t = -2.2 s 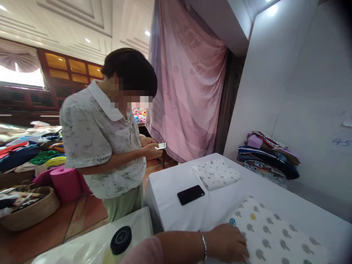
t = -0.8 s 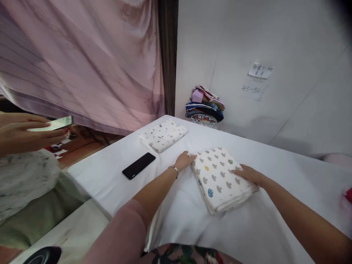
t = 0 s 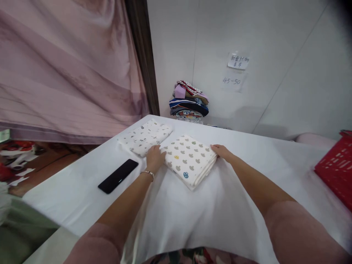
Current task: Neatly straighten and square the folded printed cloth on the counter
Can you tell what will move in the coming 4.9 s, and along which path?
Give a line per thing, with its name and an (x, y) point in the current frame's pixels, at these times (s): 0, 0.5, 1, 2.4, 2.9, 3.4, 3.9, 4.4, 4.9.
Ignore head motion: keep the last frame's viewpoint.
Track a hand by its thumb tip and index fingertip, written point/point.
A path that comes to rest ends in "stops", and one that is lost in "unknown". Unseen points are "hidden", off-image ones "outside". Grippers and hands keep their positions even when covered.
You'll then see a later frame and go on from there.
left hand: (166, 152)/(162, 147) (205, 171)/(201, 169) (202, 167)/(201, 171) (203, 169)/(202, 171) (203, 171)/(203, 171) (205, 175)/(203, 174) (202, 188)/(205, 182) (159, 163)/(160, 151) (163, 174)/(164, 172)
right hand: (210, 146)/(211, 147) (214, 156)/(217, 160) (215, 151)/(218, 155) (217, 157)/(211, 153) (217, 155)/(213, 154) (219, 155)/(215, 153) (205, 166)/(202, 158) (191, 192)/(184, 178) (216, 186)/(204, 180)

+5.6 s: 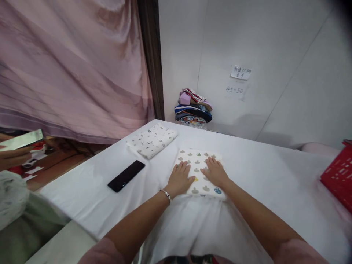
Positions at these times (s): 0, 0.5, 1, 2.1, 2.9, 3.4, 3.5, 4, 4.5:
folded white cloth with gray mouse print: (199, 170) (199, 171) (200, 170) (218, 191) (218, 193) stops
left hand: (194, 177)/(191, 167) (209, 204)/(214, 189) (212, 199)/(222, 186) (190, 184)/(186, 177) (188, 174)/(188, 174) (189, 177)/(191, 177) (189, 177)/(191, 179) (193, 173)/(192, 176) (189, 167)/(189, 170)
right hand: (201, 169)/(204, 160) (219, 156)/(220, 151) (220, 161)/(217, 157) (210, 150)/(210, 151) (209, 161)/(204, 159) (207, 162)/(204, 161) (208, 162)/(205, 162) (206, 162)/(203, 161) (205, 161)/(202, 161)

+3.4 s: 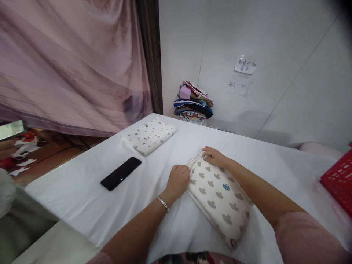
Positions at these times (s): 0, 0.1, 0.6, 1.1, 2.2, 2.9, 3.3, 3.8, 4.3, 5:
left hand: (188, 175)/(190, 176) (188, 176)/(190, 178) (192, 172)/(191, 175) (188, 166)/(188, 168) (190, 166)/(188, 167) (192, 166)/(190, 166) (190, 166)/(188, 167) (193, 168)/(189, 168) (191, 165)/(189, 167) (198, 173)/(197, 164)
right hand: (207, 160)/(203, 159) (208, 159)/(205, 160) (206, 160)/(202, 159) (205, 158)/(202, 159) (205, 160)/(202, 159) (205, 159)/(203, 160) (203, 156)/(201, 157) (203, 159)/(199, 160) (204, 156)/(200, 157) (203, 155)/(202, 146)

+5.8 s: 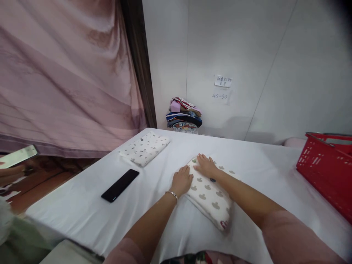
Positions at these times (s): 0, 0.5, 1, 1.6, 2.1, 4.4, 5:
folded white cloth with gray mouse print: (210, 186) (208, 182) (212, 176) (213, 176) (213, 176) (211, 178) (211, 175)
left hand: (191, 174)/(190, 167) (185, 168)/(186, 170) (191, 177)/(188, 170) (190, 190)/(198, 187) (188, 173)/(191, 174) (191, 156)/(188, 159) (189, 160)/(187, 161)
right hand: (194, 166)/(195, 157) (231, 183)/(240, 174) (229, 172)/(226, 166) (237, 198)/(224, 190) (226, 193)/(220, 180) (202, 163)/(203, 157) (199, 176)/(199, 167)

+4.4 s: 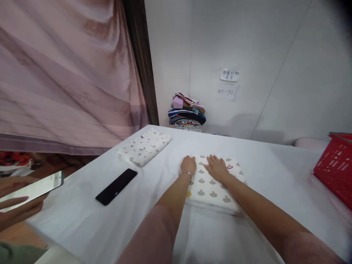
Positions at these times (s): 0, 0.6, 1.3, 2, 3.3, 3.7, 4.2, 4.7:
folded white cloth with gray mouse print: (216, 183) (216, 180) (218, 178) (218, 183) (224, 184) (223, 182) (226, 182) (219, 184)
left hand: (193, 157)/(190, 160) (191, 162)/(190, 163) (190, 183)/(187, 180) (189, 191)/(185, 190) (193, 164)/(192, 158) (191, 163)/(193, 162) (207, 172)/(207, 166) (206, 172)/(200, 161)
right hand: (205, 166)/(207, 158) (202, 181)/(202, 169) (193, 174)/(193, 164) (237, 182)/(246, 174) (196, 219)/(195, 202) (198, 216)/(195, 209) (204, 231)/(194, 211) (220, 164)/(221, 156)

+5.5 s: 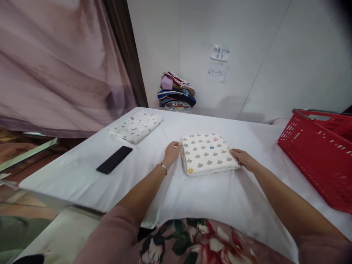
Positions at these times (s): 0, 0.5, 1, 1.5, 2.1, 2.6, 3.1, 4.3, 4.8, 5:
folded white cloth with gray mouse print: (208, 152) (208, 152) (206, 154) (192, 146) (208, 156) (209, 154) stops
left hand: (181, 145)/(180, 144) (191, 161)/(187, 164) (188, 157)/(185, 162) (186, 158)/(183, 160) (188, 160)/(186, 162) (188, 153)/(185, 158) (187, 149)/(184, 155) (184, 140)/(183, 143) (185, 138)/(182, 141) (185, 137)/(181, 139)
right hand: (229, 150)/(229, 150) (227, 153)/(229, 150) (223, 154)/(226, 147) unknown

